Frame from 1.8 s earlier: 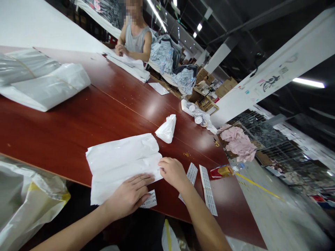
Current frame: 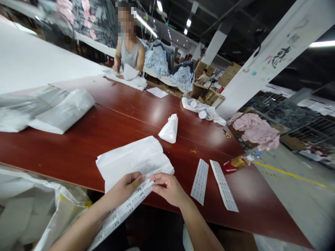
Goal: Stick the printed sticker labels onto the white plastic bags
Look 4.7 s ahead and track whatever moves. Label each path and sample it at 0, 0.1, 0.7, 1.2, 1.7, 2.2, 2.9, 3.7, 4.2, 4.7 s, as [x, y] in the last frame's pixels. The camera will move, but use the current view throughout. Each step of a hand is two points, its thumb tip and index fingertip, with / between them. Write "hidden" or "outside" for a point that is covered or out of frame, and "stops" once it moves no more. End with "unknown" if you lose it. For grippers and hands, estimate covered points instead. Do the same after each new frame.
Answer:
printed sticker sheet: [125, 211] [122, 214] [156, 201] [155, 200] [154, 208] [135, 209] [125, 223] [156, 200] [156, 199] [158, 210]
stack of white plastic bags: [133, 162] [133, 162] [133, 162] [133, 162] [127, 169] [130, 165] [132, 166] [132, 166] [132, 166] [131, 163]
small sticker label: hidden hidden [182, 166] [169, 171] hidden hidden hidden hidden hidden hidden
left hand: [148, 177]/[139, 188] [148, 178]/[139, 189] [157, 193]/[157, 193] [156, 193]/[157, 192] [155, 199]/[157, 199] [148, 185]/[145, 192] [154, 188]/[143, 195] [157, 193]/[158, 194] [154, 194]/[158, 193] [157, 202]/[160, 203]
right hand: [150, 188]/[148, 180] [149, 188]/[148, 182] [185, 164]/[185, 165] [170, 172]/[171, 170] [164, 169]/[161, 167] [145, 137]/[141, 136] [154, 194]/[151, 187] [169, 173]/[168, 174] [171, 172]/[167, 168] [115, 178]/[115, 169]

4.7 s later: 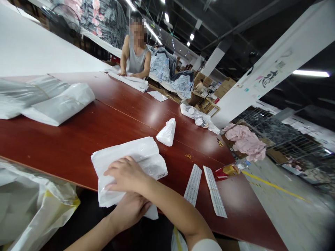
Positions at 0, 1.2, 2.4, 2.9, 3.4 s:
printed sticker sheet: [151, 211] [136, 198] [140, 210] [132, 223] [133, 223]
left hand: [151, 204]/[154, 205] [144, 181]/[140, 188] [147, 191]/[149, 193] [139, 205]/[143, 206] [137, 204]/[142, 206]
right hand: [110, 176]/[111, 167] [149, 193]/[143, 194] [164, 172]/[160, 171] [157, 175]/[156, 174] [151, 177]/[152, 176]

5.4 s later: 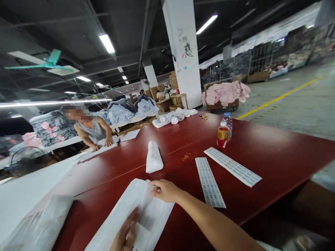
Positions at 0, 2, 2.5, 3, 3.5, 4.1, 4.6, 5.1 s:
printed sticker sheet: [141, 238] outside outside outside outside outside outside outside
stack of white plastic bags: [133, 218] [107, 244] [107, 244] [107, 244] [107, 244] [107, 244] outside [96, 244]
small sticker label: hidden hidden hidden [152, 234] [163, 197] hidden hidden hidden
left hand: [132, 227]/[138, 213] [123, 243]/[134, 250] outside [144, 241]/outside [155, 241]/[158, 232] [156, 243]/[159, 241] outside/[170, 242] [130, 224]/[136, 226]
right hand: [151, 193]/[149, 185] outside outside/[142, 248] [158, 239]/[148, 231] [163, 197]/[167, 196] [164, 203]/[160, 203] [129, 245]/[124, 243] [147, 189]/[146, 186]

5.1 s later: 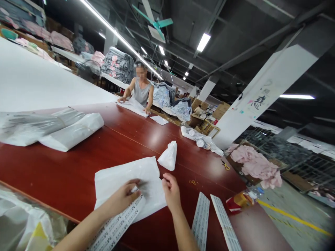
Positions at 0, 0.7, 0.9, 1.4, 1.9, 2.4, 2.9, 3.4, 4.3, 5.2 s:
printed sticker sheet: [118, 224] [128, 227] [126, 234] [124, 234] [136, 244] [131, 244] outside [106, 230] [129, 246] [127, 247]
stack of white plastic bags: [130, 183] [129, 185] [129, 185] [129, 185] [129, 185] [129, 185] [126, 193] [137, 180] [132, 183] [131, 186]
left hand: [144, 190]/[142, 193] [146, 190]/[144, 198] [146, 191]/[140, 200] [144, 189]/[138, 200] [152, 222]/[157, 216] [149, 220]/[150, 220] [150, 239]/[154, 239] [135, 190]/[133, 194] [152, 214]/[153, 214] [152, 217]/[152, 221]
right hand: [167, 178]/[165, 174] [150, 197]/[150, 191] [151, 197]/[149, 192] [148, 204]/[147, 201] [169, 201]/[170, 202] [168, 202]/[162, 199] [113, 194]/[115, 186] [164, 181]/[162, 179] [178, 187]/[176, 185] [151, 187]/[149, 186]

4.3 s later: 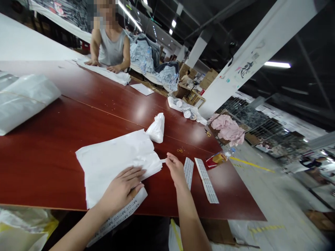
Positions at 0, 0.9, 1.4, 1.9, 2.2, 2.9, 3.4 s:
printed sticker sheet: [121, 215] [120, 216] [122, 212] [122, 214] [112, 200] [116, 206] [121, 206]
left hand: [142, 185]/[143, 185] [142, 188]/[143, 191] [139, 185]/[142, 187] [140, 185]/[139, 193] [129, 161]/[125, 172] [128, 175]/[122, 185] [128, 179]/[130, 178]
right hand: [166, 158]/[165, 157] [139, 162]/[136, 161] [150, 162]/[149, 164] [97, 158]/[96, 153] [135, 165]/[132, 159] [128, 179]/[132, 180] [132, 180]/[132, 174]

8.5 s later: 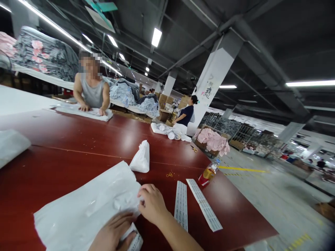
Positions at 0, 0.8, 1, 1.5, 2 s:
printed sticker sheet: [134, 241] [107, 249] [104, 244] outside outside
left hand: [134, 233]/[139, 221] [117, 212]/[110, 226] [113, 204]/[111, 211] [120, 212]/[119, 217] [127, 221]/[132, 212]
right hand: [144, 199]/[139, 196] [113, 177]/[110, 176] [118, 209]/[117, 199] [142, 191]/[140, 191] [145, 199]/[143, 201]

